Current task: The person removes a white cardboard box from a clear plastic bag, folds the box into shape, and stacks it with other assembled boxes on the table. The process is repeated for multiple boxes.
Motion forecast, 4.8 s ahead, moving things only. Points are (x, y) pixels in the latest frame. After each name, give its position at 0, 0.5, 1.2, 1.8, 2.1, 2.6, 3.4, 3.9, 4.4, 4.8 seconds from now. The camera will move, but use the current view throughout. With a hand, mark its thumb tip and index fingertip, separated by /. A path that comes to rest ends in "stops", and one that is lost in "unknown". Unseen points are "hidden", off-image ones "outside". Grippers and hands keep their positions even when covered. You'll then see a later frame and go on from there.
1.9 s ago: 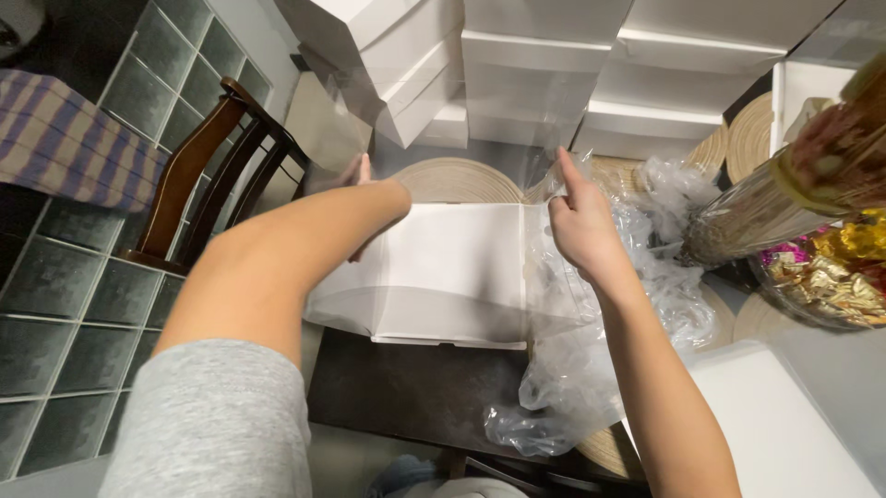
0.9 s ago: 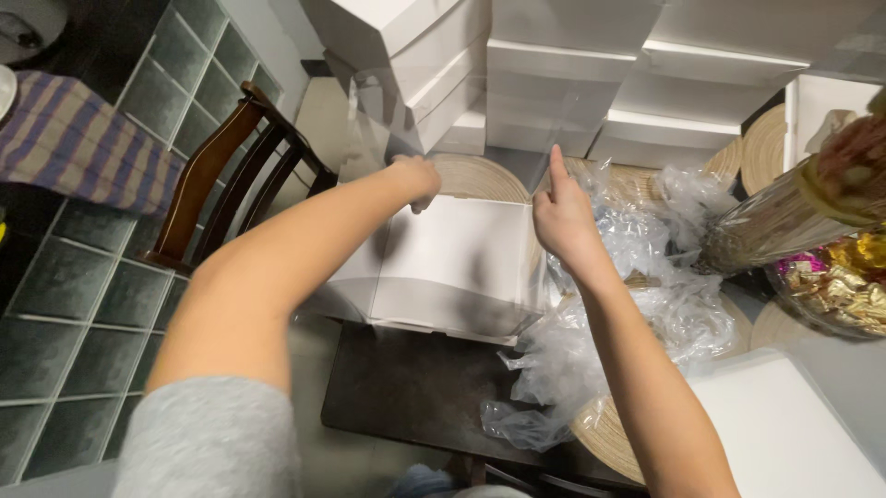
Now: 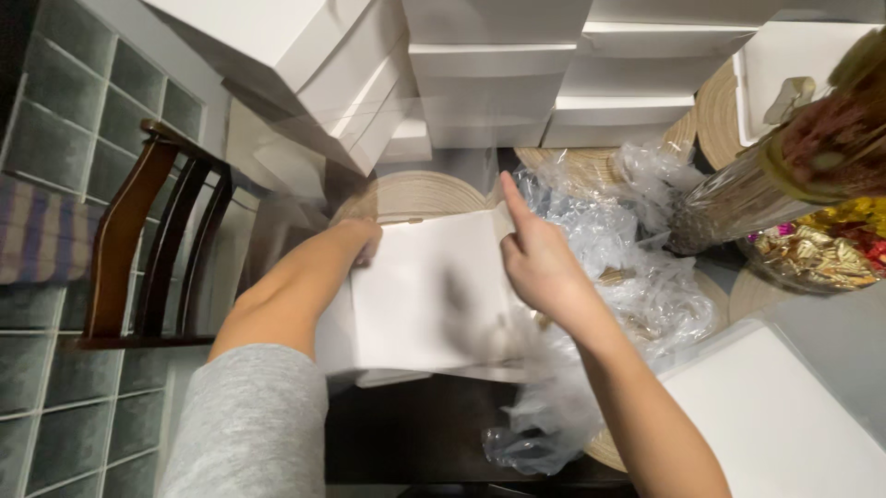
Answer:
white cardboard box base: (435, 293) (421, 316) (355, 419) (355, 419) (355, 419) (355, 419) (358, 394) (356, 393) (361, 360) (361, 360)
clear plastic box sleeve: (408, 235) (394, 250) (361, 296) (366, 288) (370, 286) (340, 297) (346, 310) (330, 325) (329, 306) (335, 303)
left hand: (359, 264)/(364, 247) (413, 237)/(405, 225) (363, 373)/(360, 349) (372, 408)/(344, 360) (364, 400)/(361, 377) (355, 407)/(340, 369) (269, 365)/(283, 338) (325, 401)/(337, 380) (357, 392)/(336, 360) (351, 413)/(335, 374)
right hand: (513, 241)/(511, 171) (495, 220)/(487, 160) (421, 368)/(404, 324) (445, 391)/(445, 342) (455, 375)/(437, 343) (397, 392)/(354, 359) (409, 424)/(415, 432) (446, 275)/(450, 303) (367, 406)/(356, 356) (377, 415)/(382, 364)

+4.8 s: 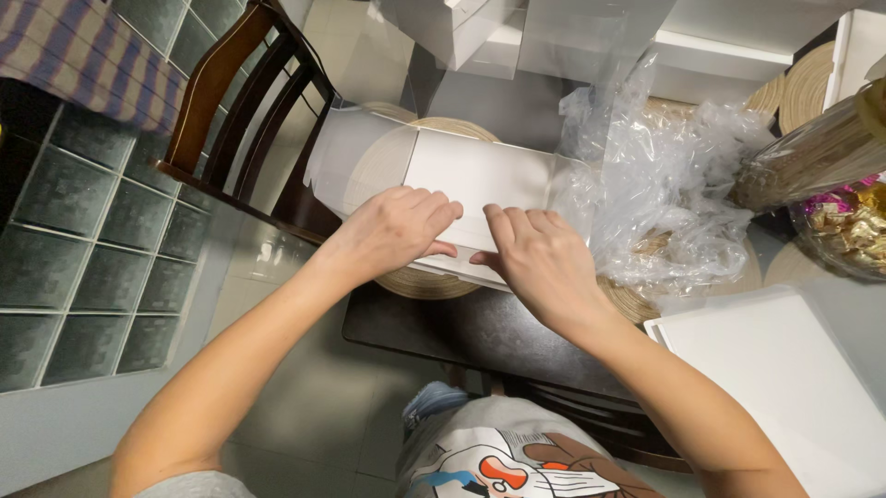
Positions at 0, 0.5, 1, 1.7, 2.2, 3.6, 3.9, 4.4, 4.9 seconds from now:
white cardboard box base: (479, 203) (479, 203) (479, 203) (449, 197) (467, 227) (460, 199) (443, 193) (440, 172) (470, 185)
clear plastic box sleeve: (468, 145) (468, 151) (470, 154) (426, 125) (458, 155) (460, 134) (442, 124) (452, 112) (476, 120)
left hand: (453, 255)/(450, 213) (421, 221)/(402, 199) (420, 216)/(395, 212) (518, 176)/(504, 177) (589, 211)/(618, 182) (359, 213)/(343, 185) (389, 252)/(388, 221) (342, 137)/(339, 116) (369, 137)/(388, 159)
right hand: (479, 258)/(496, 212) (483, 254)/(488, 217) (596, 217)/(601, 174) (607, 243)/(620, 209) (653, 235)/(660, 195) (440, 252)/(416, 212) (477, 209)/(476, 211) (487, 164)/(491, 150) (458, 247)/(445, 200)

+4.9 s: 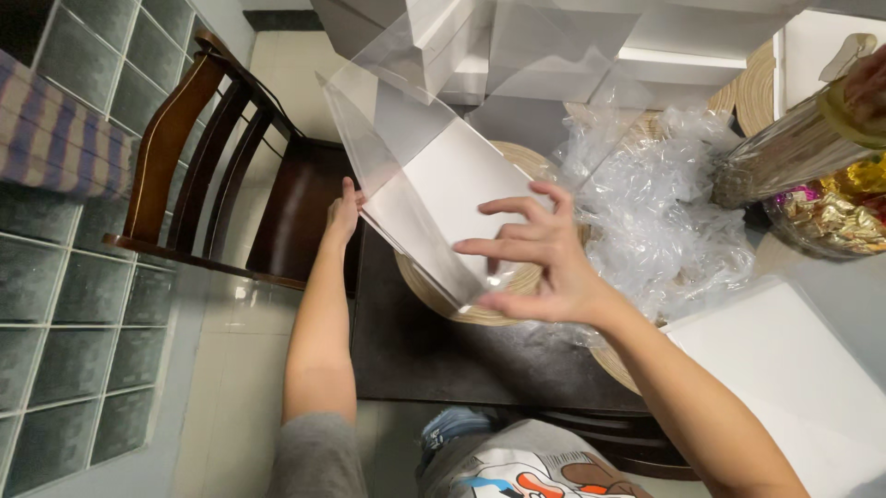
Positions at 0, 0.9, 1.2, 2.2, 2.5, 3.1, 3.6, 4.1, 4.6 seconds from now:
white cardboard box base: (457, 210) (475, 214) (479, 217) (479, 215) (471, 218) (471, 212) (472, 210) (477, 223) (477, 223)
clear plastic box sleeve: (464, 152) (483, 182) (488, 182) (489, 180) (479, 157) (501, 163) (502, 168) (477, 165) (508, 166)
left hand: (347, 176)/(367, 193) (396, 231)/(405, 235) (397, 238)/(407, 246) (406, 252)/(410, 268) (399, 270)/(399, 253) (419, 281)/(402, 250) (422, 274)/(403, 249) (419, 288)/(374, 252) (486, 262)/(502, 230)
right hand: (489, 303)/(466, 255) (616, 281)/(607, 267) (621, 283)/(612, 271) (633, 268)/(628, 260) (626, 267)/(591, 234) (453, 264)/(412, 268) (458, 270)/(433, 271) (455, 205)/(435, 197) (575, 234)/(583, 214)

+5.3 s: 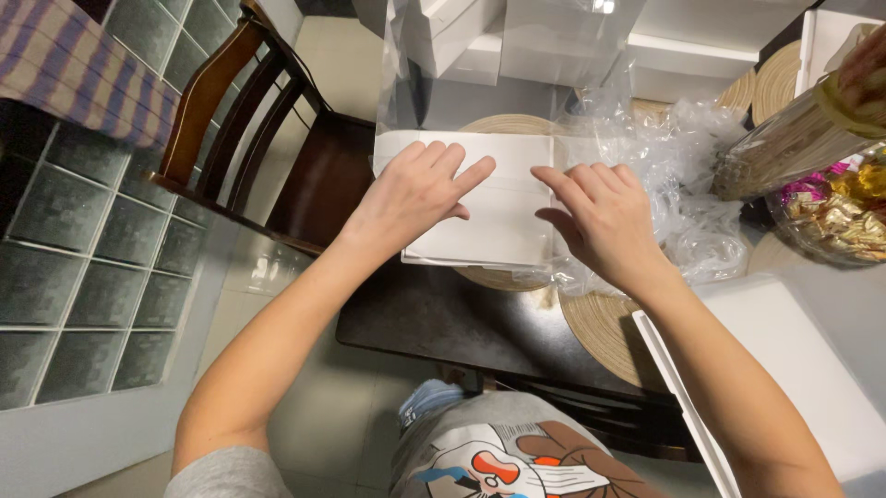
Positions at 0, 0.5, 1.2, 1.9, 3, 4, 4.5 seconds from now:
clear plastic box sleeve: (498, 125) (495, 119) (516, 148) (513, 149) (511, 125) (515, 119) (516, 119)
left hand: (464, 220)/(488, 157) (476, 213)/(466, 192) (431, 272)/(397, 217) (439, 262)/(414, 229) (412, 198)/(401, 186) (418, 186)/(415, 172) (424, 166)/(407, 117)
right hand: (538, 216)/(535, 172) (546, 220)/(538, 194) (473, 201)/(452, 214) (449, 237)/(430, 238) (426, 204)/(426, 181) (442, 210)/(439, 185) (442, 208)/(439, 180)

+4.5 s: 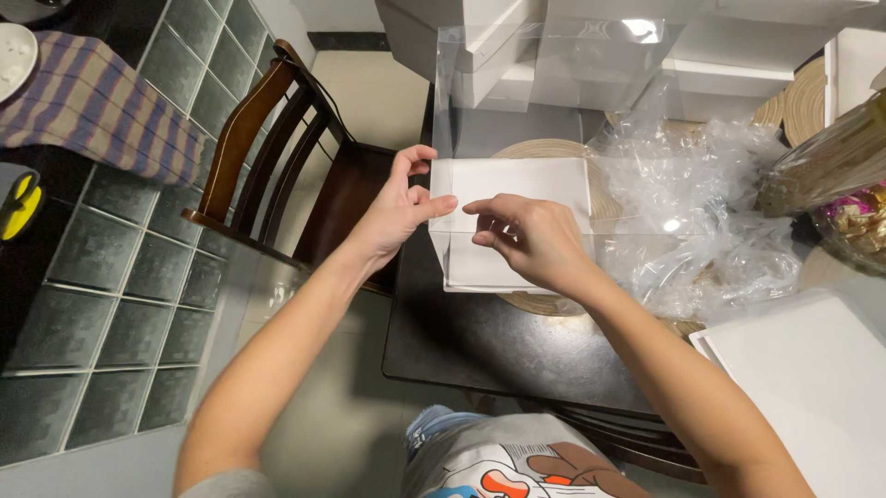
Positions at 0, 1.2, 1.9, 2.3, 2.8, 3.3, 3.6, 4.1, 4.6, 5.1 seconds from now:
white cardboard box base: (519, 224) (519, 224) (515, 221) (514, 222) (517, 234) (506, 237) (504, 241) (500, 231) (499, 230) (511, 224)
clear plastic box sleeve: (547, 152) (515, 152) (512, 160) (510, 168) (513, 178) (503, 165) stops
left hand: (456, 200)/(437, 152) (566, 200)/(561, 161) (596, 218)/(592, 212) (595, 223)/(585, 221) (554, 256)/(556, 247) (570, 275)/(579, 237) (410, 275)/(451, 262) (475, 236)/(490, 217) (519, 265)/(496, 254) (547, 274)/(540, 238)
right hand: (475, 241)/(471, 214) (619, 148)/(588, 147) (660, 231)/(664, 224) (613, 224)/(622, 213) (633, 199)/(604, 183) (654, 162)/(610, 142) (632, 260)/(581, 232) (542, 294)/(521, 256) (532, 292)/(525, 254) (559, 285)/(592, 213)

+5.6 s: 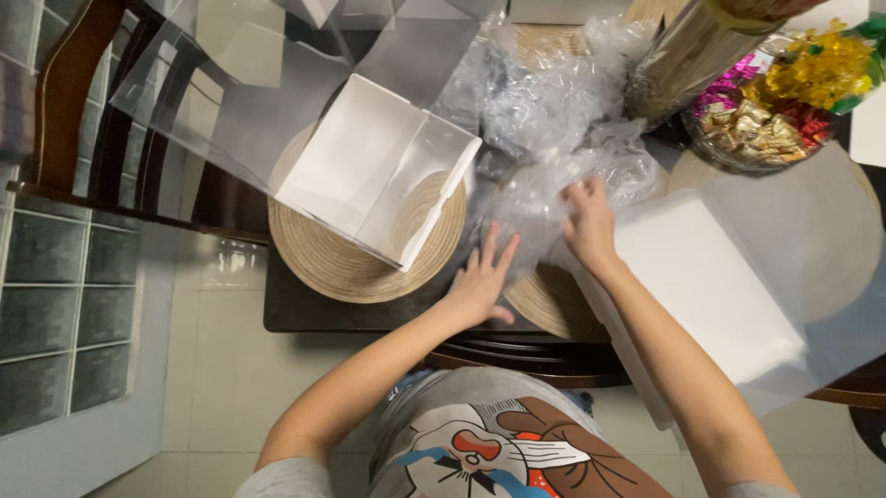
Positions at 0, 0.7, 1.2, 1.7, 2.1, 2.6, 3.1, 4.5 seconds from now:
white cardboard box base: (378, 170) (378, 170) (374, 197) (341, 219) (346, 223) (360, 212) (370, 212) (394, 231)
clear plastic box sleeve: (305, 118) (305, 118) (312, 139) (283, 145) (294, 154) (317, 146) (321, 137) (364, 122)
crumpled clear plastic film: (554, 152) (562, 124) (555, 137) stops
left hand: (507, 320)/(515, 234) (548, 259)/(555, 206) (404, 198)/(413, 152) (389, 247)/(365, 225) (386, 251)/(362, 232) (388, 249)/(366, 229) (380, 252)/(374, 222) outside
right hand: (573, 219)/(565, 198) (609, 154)/(636, 129) (525, 100)/(475, 74) (412, 213)/(387, 223) (427, 257)/(427, 243) (405, 242)/(415, 231) (400, 251)/(375, 211) outside

